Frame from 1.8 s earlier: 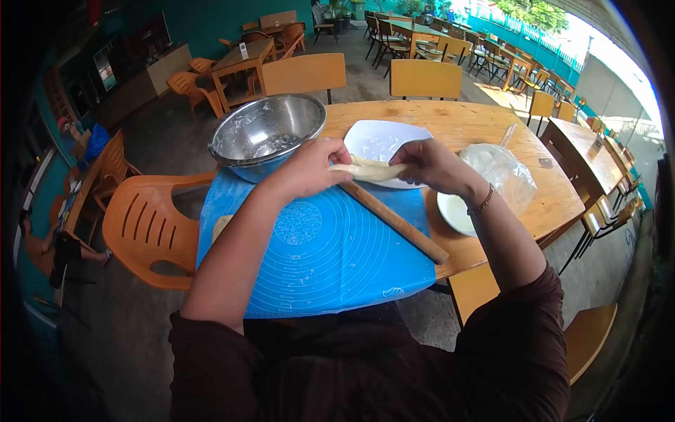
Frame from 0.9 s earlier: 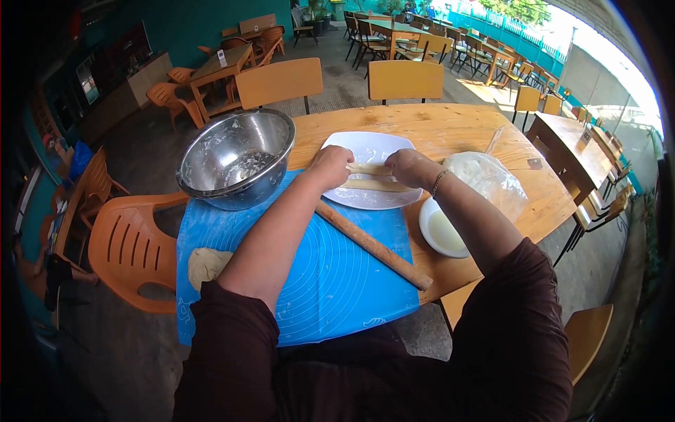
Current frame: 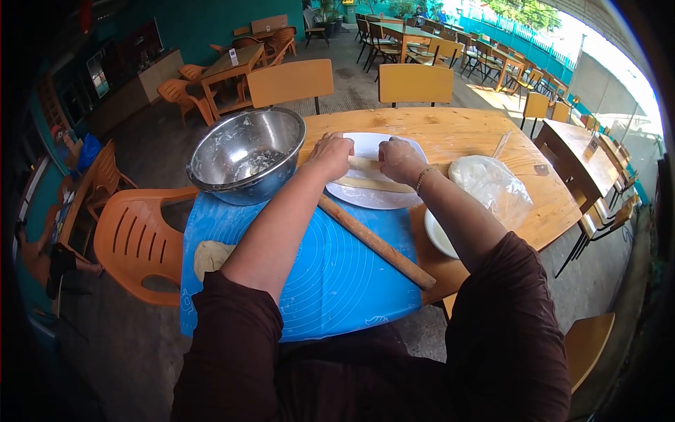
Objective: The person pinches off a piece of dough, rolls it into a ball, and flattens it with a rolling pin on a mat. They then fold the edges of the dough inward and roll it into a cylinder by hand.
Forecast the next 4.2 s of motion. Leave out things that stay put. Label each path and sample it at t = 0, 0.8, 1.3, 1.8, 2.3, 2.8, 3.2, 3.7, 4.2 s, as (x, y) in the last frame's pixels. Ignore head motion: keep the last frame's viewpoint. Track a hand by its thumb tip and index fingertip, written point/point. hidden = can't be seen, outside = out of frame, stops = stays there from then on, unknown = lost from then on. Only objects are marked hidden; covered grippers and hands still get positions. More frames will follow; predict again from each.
large dough lump: (212, 260) (212, 260) (212, 260) (212, 261) (215, 252) (221, 257) (222, 255) (205, 257) (198, 255)
left hand: (340, 162)/(348, 156) (317, 184)/(338, 175) (197, 196)/(196, 188) (231, 275)/(215, 240) (242, 247)/(234, 231) (241, 251)/(247, 230) (245, 229)/(243, 229) (228, 237)/(225, 224) (219, 229)/(220, 219)
right hand: (383, 166)/(383, 160) (397, 155)/(389, 142) (269, 263)/(262, 248) (225, 275)/(220, 226) (239, 266)/(238, 248) (254, 257)/(253, 241) (238, 258)/(245, 234) (241, 248)/(236, 242) (239, 255)/(240, 236)

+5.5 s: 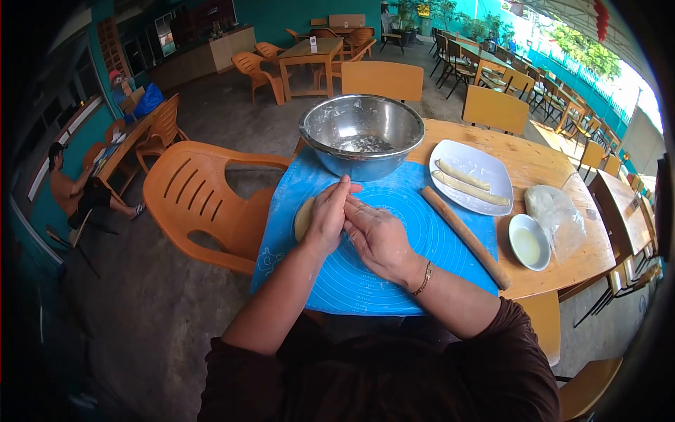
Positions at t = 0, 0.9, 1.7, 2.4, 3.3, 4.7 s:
small dough piece: hidden hidden hidden (356, 218) (420, 247) (445, 234)
left hand: (340, 172)/(358, 185) (342, 177)/(405, 188) (352, 186)/(394, 189) (388, 214)/(383, 198) (426, 250)/(424, 235) (448, 239)/(449, 217)
right hand: (346, 226)/(343, 204) (354, 203)/(352, 182) (372, 188)/(366, 182) (362, 197)/(358, 167) (564, 221)/(561, 217) (578, 225)/(578, 217)

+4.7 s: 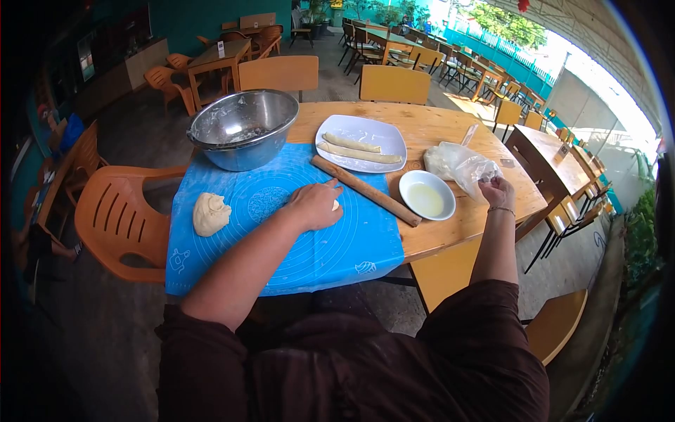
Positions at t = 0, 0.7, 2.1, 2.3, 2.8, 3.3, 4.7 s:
small dough piece: (334, 205) (235, 187) (237, 189) (243, 189) (238, 189) hidden (291, 147)
left hand: (336, 209)/(337, 188) (245, 163)/(252, 169) (228, 155)/(252, 169) (237, 154)/(258, 170) (227, 155)/(253, 168) (250, 150)/(296, 155) (270, 127)/(304, 120)
right hand: (492, 175)/(490, 167) (288, 228)/(289, 213) (268, 261)/(267, 221) (287, 211)/(300, 179) (251, 252)/(246, 219) (249, 188)/(250, 161) (291, 132)/(304, 108)

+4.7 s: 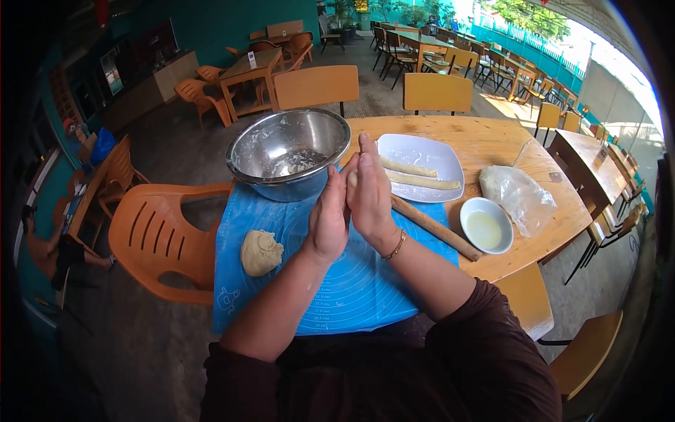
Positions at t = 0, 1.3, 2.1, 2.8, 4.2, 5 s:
small dough piece: (351, 185) (340, 204) (341, 217) (333, 213) (333, 204) (333, 211)
left hand: (327, 165)/(362, 152) (316, 175)/(356, 178) (340, 179)/(360, 204) (329, 175)/(348, 192) (327, 172)/(347, 182) (325, 174)/(350, 179)
right hand: (352, 170)/(362, 139) (369, 154)/(349, 161) (355, 164)/(347, 169) (360, 162)/(353, 173) (350, 179)/(331, 173) (335, 193)/(329, 188)

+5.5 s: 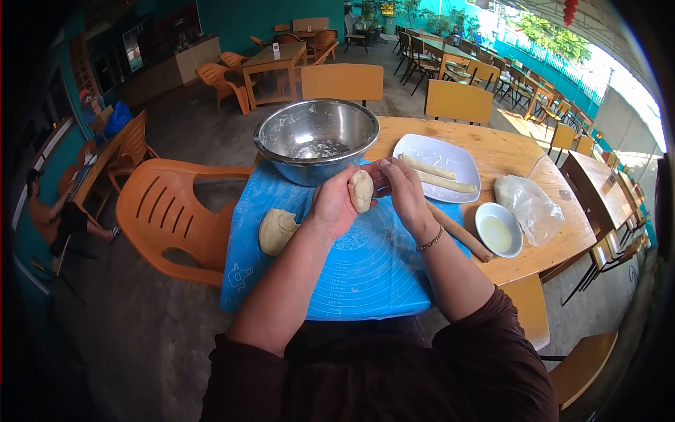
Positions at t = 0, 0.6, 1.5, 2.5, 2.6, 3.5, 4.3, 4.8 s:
small dough piece: (361, 191) (365, 200) (364, 213) (361, 260) stops
wooden rolling pin: (445, 220) (445, 220) (445, 220) (378, 232) (367, 239) (371, 244) (368, 271) (370, 285)
left hand: (356, 163)/(374, 167) (360, 170)/(370, 172) (371, 190)/(365, 186) (322, 170)/(324, 170) (354, 197)/(353, 190) (351, 242)/(341, 219) (365, 306)/(338, 253) (354, 327)/(337, 279)
right hand: (383, 161)/(369, 168) (368, 176)/(359, 180) (395, 157)/(392, 170) (400, 230)/(392, 218) (388, 228)/(378, 219) (379, 232)/(392, 211) (383, 281)/(403, 237) (391, 305)/(406, 260)

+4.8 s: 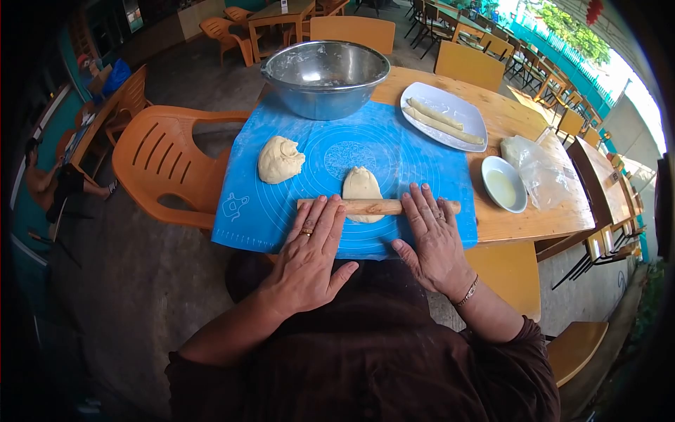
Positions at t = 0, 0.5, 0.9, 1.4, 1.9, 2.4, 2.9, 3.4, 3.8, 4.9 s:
wooden rolling pin: (378, 207) (383, 208) (378, 197) (375, 200) (374, 210) (374, 219) (373, 229) (374, 249) (371, 211) (365, 180)
left hand: (354, 263)/(340, 206) (376, 173)/(344, 130) (372, 156)/(346, 128) (360, 144)/(331, 130) (360, 173)/(334, 136) (365, 207)/(341, 154) (352, 237)/(346, 190) (328, 247)/(340, 232) (338, 221)/(341, 194) (358, 152)/(335, 140)
right hand: (394, 241)/(412, 195) (399, 161)/(408, 149) (382, 153)/(406, 126) (378, 158)/(404, 129) (377, 177)/(403, 141) (380, 196)/(404, 156) (384, 230)/(401, 183) (405, 259)/(403, 235) (390, 218)/(394, 188) (375, 163)/(385, 148)

